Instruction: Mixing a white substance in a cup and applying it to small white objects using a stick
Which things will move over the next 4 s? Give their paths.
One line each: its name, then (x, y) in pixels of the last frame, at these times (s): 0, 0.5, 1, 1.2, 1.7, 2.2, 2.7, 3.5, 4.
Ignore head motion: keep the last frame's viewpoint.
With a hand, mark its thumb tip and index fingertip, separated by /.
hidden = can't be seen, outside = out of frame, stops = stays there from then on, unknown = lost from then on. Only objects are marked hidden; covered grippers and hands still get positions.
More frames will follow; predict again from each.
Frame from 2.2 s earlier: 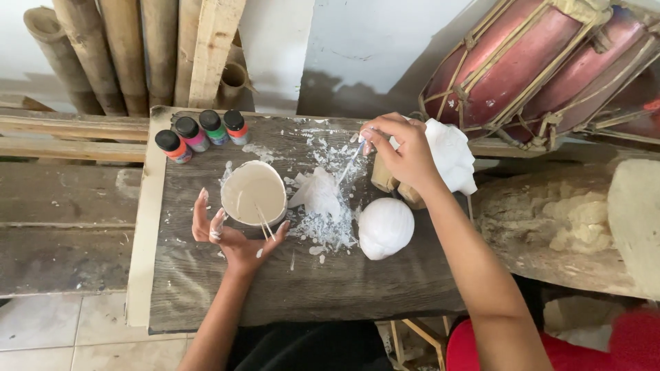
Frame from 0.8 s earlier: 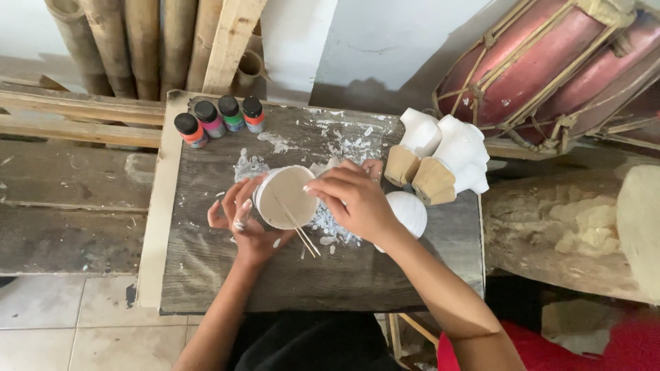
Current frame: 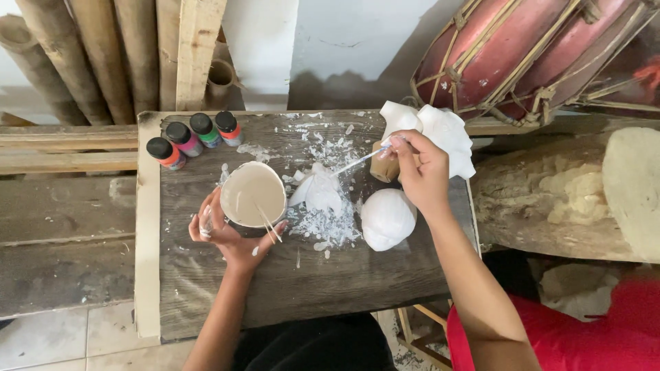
thin blue and white brush: (365, 158) (363, 167) (361, 170) (351, 161) (351, 165) (356, 162) (362, 170) (357, 163) (360, 160)
right hand: (395, 139)/(387, 142) (387, 150)/(379, 156) (380, 155)/(374, 158) (375, 145)/(368, 150) (369, 151)/(362, 157) (377, 148)/(369, 152) (380, 153)/(372, 159) (374, 147)/(368, 152) (378, 144)/(373, 151)

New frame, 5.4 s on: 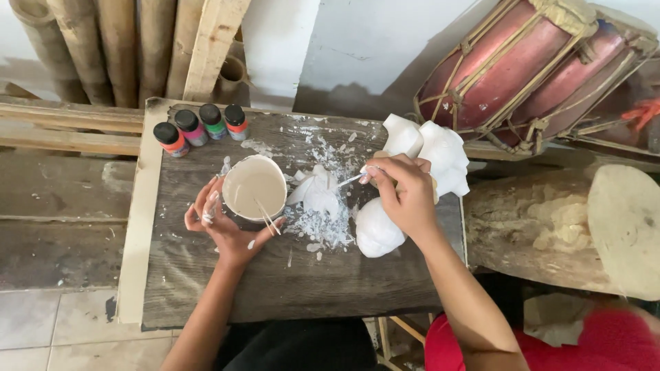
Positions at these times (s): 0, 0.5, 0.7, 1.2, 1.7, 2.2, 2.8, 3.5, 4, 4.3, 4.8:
white cup of plaster mixture: (254, 190) (255, 191) (255, 190) (254, 191) (264, 201) (267, 202) (254, 190) stops
thin blue and white brush: (356, 178) (356, 189) (358, 190) (366, 197) (329, 205) (288, 201) (367, 197) (362, 188) (366, 186) stops
left hand: (289, 221)/(216, 197) (289, 221)/(217, 198) (288, 221)/(217, 199) (287, 222)/(217, 201) (293, 231)/(229, 208) (290, 235)/(231, 212) (285, 221)/(220, 201) (282, 217)/(213, 201) stops
right hand: (373, 167)/(365, 171) (372, 180)/(361, 183) (375, 183)/(366, 185) (397, 197)/(387, 194) (372, 210)/(361, 204) (289, 203)/(285, 201) (404, 196)/(392, 195) (385, 185)/(372, 191) (385, 184)/(374, 190) (388, 183)/(376, 191) (394, 183)/(381, 192)

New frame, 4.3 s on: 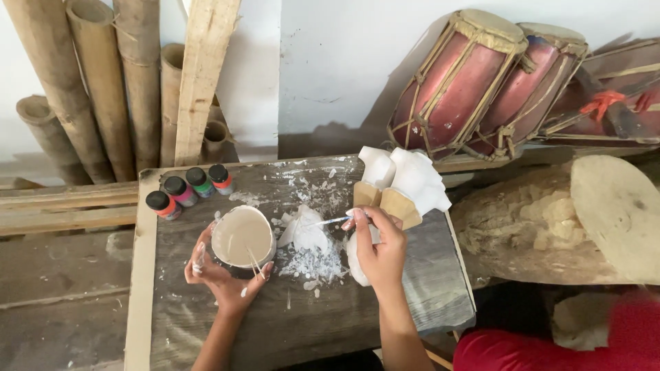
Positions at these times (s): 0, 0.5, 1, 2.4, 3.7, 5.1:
thin blue and white brush: (338, 220) (341, 220) (343, 223) (342, 226) (339, 225) (337, 237)
left hand: (271, 260)/(200, 250) (268, 262)/(198, 252) (229, 278)/(184, 255) (228, 280)/(190, 253) (197, 275)/(170, 251) (200, 273)/(164, 253)
right hand: (358, 213)/(350, 222) (363, 213)/(353, 222) (365, 216)/(355, 225) (357, 222)/(353, 224) (357, 219)/(350, 229) (357, 228)/(349, 235)

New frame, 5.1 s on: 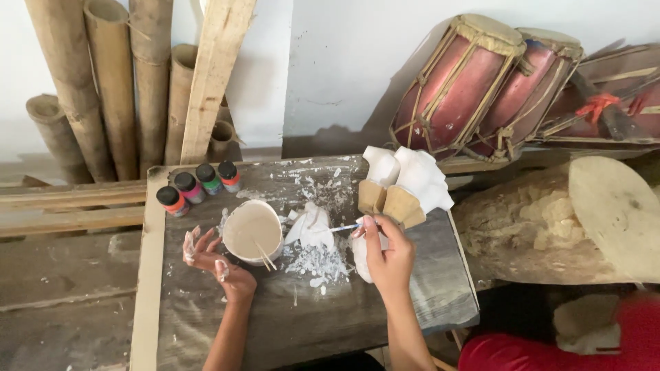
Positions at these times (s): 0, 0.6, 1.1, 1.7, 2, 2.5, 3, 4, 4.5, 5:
thin blue and white brush: (349, 227) (349, 222) (352, 220) (351, 217) (352, 216) (347, 219) (344, 221) (337, 207) (335, 210) (334, 229)
left hand: (213, 265)/(177, 246) (212, 264)/(174, 248) (214, 261)/(179, 242) (216, 260)/(181, 235) (216, 261)/(181, 236) (218, 257)/(186, 233) (217, 258)/(184, 233) (218, 258)/(186, 234) (216, 257)/(182, 238) (214, 260)/(179, 240)
right hand: (368, 219)/(360, 225) (370, 213)/(361, 220) (373, 211)/(364, 222) (374, 208)/(365, 219) (374, 208)/(366, 216) (369, 212)/(362, 219) (365, 215)/(361, 219) (356, 198)/(347, 204) (348, 201)/(343, 206) (354, 223)/(346, 227)

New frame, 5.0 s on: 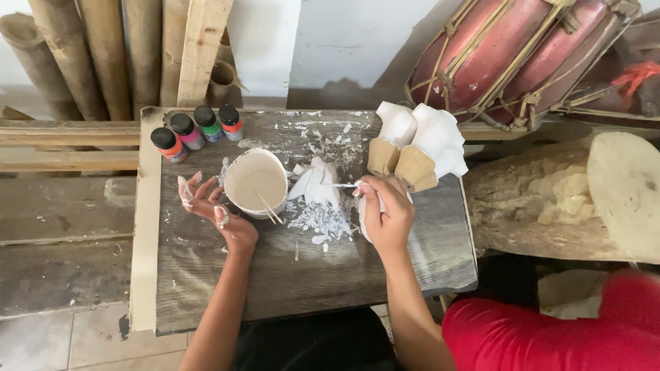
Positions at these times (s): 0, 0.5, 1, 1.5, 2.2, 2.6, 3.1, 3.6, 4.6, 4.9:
right hand: (368, 181)/(358, 184) (357, 188)/(349, 191) (351, 181)/(343, 183) (356, 193)/(348, 196) (349, 192)/(344, 194) (349, 184)/(343, 186) (358, 184)/(352, 184) (356, 189)/(351, 190) (347, 195)/(342, 194) (351, 201)/(347, 197)

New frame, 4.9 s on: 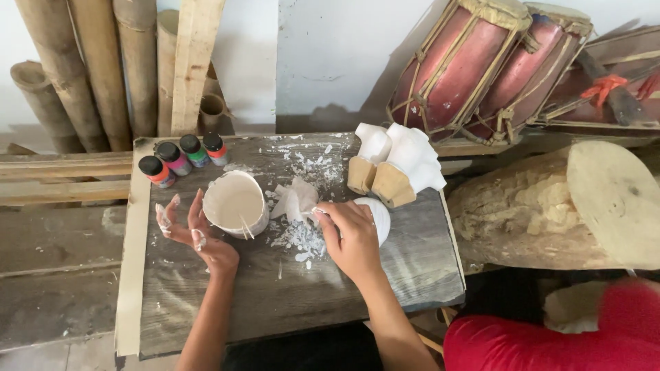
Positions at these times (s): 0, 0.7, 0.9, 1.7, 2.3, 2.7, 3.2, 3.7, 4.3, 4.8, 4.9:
thin blue and white brush: (312, 211) (319, 212) (323, 210) (326, 202) (320, 198) (319, 189) (358, 178) (330, 194) (316, 180) (313, 182) (310, 185)
left hand: (192, 233)/(161, 215) (207, 237)/(172, 210) (206, 239)/(171, 209) (204, 233)/(170, 207) (206, 232)/(174, 206) (203, 232)/(173, 206) (202, 231)/(169, 205) stops
right hand: (319, 214)/(315, 211) (326, 214)/(325, 212) (331, 207)/(329, 206) (344, 194)/(339, 196) (331, 190)/(327, 194) (334, 182)/(329, 185) (400, 170)/(398, 174) (345, 183)/(340, 185) (327, 168)/(321, 176) (322, 173)/(318, 177) (317, 175)/(313, 182)

